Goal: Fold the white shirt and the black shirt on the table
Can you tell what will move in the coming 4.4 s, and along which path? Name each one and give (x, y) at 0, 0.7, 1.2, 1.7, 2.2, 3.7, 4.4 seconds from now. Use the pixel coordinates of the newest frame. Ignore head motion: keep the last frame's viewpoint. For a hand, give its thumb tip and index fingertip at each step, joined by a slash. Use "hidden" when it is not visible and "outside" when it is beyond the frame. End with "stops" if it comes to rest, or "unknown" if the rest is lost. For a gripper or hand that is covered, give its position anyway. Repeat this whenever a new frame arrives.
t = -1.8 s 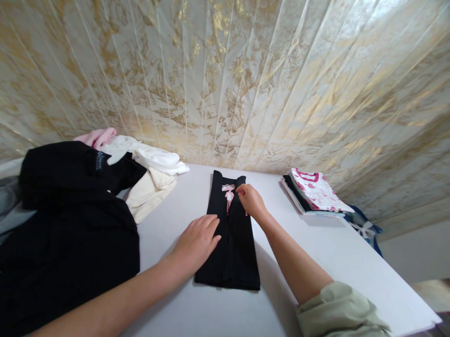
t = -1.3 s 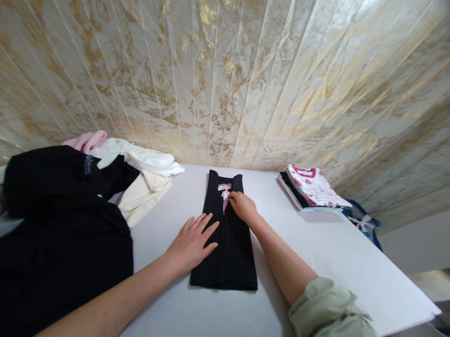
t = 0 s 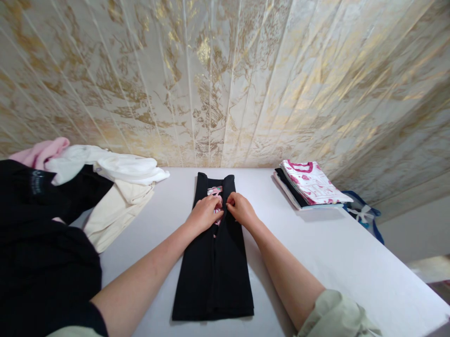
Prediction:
left hand: (220, 211)/(220, 210) (218, 207)/(221, 207) (215, 206)/(220, 205) (217, 205)/(219, 206) (213, 204)/(218, 203) (209, 202)/(213, 202) (212, 208)/(213, 205)
right hand: (229, 206)/(228, 205) (229, 206)/(227, 205) (232, 204)/(230, 204) (231, 204)/(228, 204) (232, 203)/(229, 203) (221, 206)/(217, 202) (222, 206)/(217, 206)

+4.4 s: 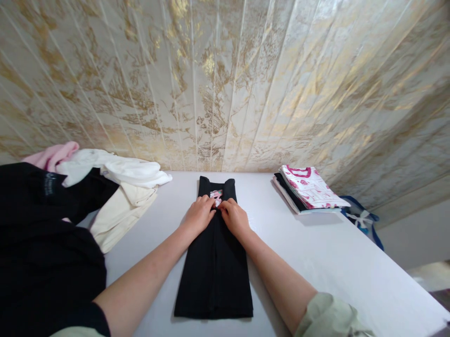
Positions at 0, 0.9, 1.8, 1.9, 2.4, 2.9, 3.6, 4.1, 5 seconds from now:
black shirt with pink print: (215, 244) (216, 242) (217, 245) (217, 246) (217, 249) (217, 244) (216, 248) (218, 238) (214, 220)
left hand: (213, 212)/(215, 209) (211, 239)/(214, 222) (209, 276)/(215, 251) (208, 281)/(215, 254) (204, 334)/(214, 296) (208, 308)/(211, 306) (209, 247)/(214, 245) (213, 218)/(211, 203) (209, 240)/(217, 230)
right hand: (223, 209)/(219, 210) (220, 228)/(223, 212) (226, 270)/(224, 242) (228, 282)/(225, 250) (235, 317)/(228, 274) (227, 304)/(219, 303) (230, 245)/(224, 239) (218, 216)/(219, 200) (227, 225)/(216, 221)

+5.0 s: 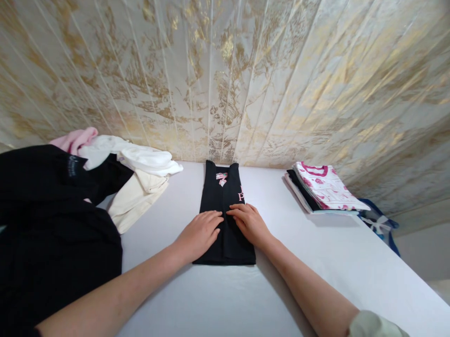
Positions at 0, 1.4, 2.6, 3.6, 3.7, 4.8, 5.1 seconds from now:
left hand: (217, 230)/(226, 222) (218, 224)/(227, 225) (218, 227)/(229, 225) (227, 187)/(225, 188) stops
right hand: (236, 217)/(226, 213) (239, 185)/(241, 187) (230, 185)/(223, 183) (243, 188)/(244, 190) (244, 188)/(244, 190) (240, 197)/(237, 193) (245, 210)/(240, 207)

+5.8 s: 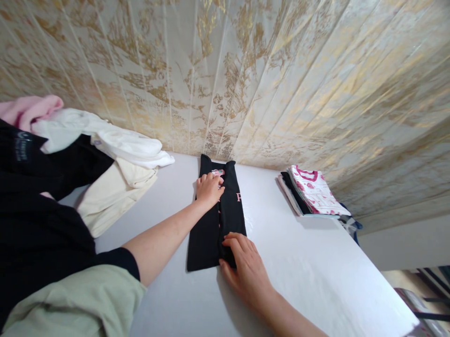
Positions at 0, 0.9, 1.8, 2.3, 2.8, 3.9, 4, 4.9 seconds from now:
left hand: (223, 188)/(221, 184) (223, 188)/(221, 184) (223, 188)/(221, 184) (213, 175)/(218, 177) (215, 184)/(218, 184) (219, 185)/(221, 187) (218, 186)/(220, 188) (216, 187)/(220, 188)
right hand: (226, 261)/(222, 249) (232, 254)/(225, 252) (230, 206)/(235, 192) (236, 200)/(234, 191) (228, 189)/(222, 189) (228, 192)/(222, 190) (228, 193)/(222, 192) (227, 268)/(218, 260)

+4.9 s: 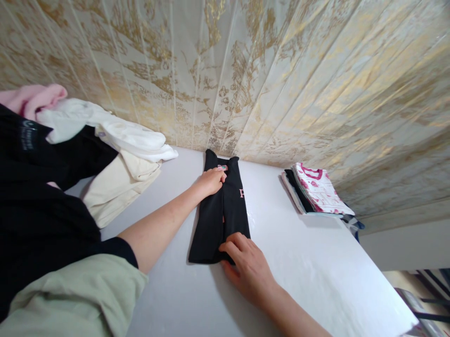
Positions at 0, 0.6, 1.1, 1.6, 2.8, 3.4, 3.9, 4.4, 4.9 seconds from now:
left hand: (218, 182)/(223, 183) (218, 182)/(223, 183) (221, 183)/(222, 183) (215, 187)/(223, 185) (200, 205)/(204, 213) (200, 234)/(195, 237) (203, 253)/(199, 257) (221, 268)/(217, 268) (229, 251)/(232, 254)
right hand: (228, 261)/(220, 254) (232, 255)/(223, 254) (228, 258)/(222, 246) (230, 239)/(221, 231) (218, 197)/(218, 183) stops

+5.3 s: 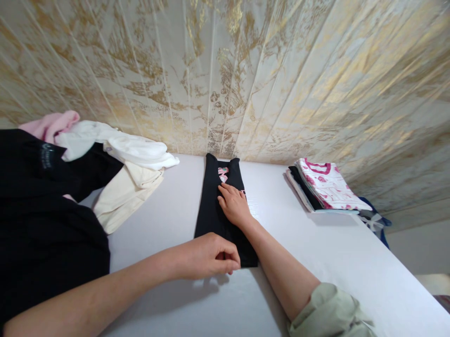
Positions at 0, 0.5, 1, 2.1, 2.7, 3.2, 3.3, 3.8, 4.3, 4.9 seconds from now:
left hand: (236, 267)/(238, 273) (230, 253)/(234, 226) (224, 231)/(230, 220) (225, 231)/(231, 225) (217, 228)/(231, 234) (229, 248)/(240, 254) (237, 259)/(239, 255) (238, 260)/(238, 256) (237, 255)/(236, 259) (238, 267)/(235, 267)
right hand: (221, 195)/(218, 186) (233, 193)/(229, 182) (231, 192)/(223, 189) (230, 192)/(223, 186) (227, 195)/(221, 187) (227, 195)/(222, 187) (228, 195)/(222, 187) (250, 215)/(241, 213) (258, 260)/(254, 263) (254, 260)/(263, 275)

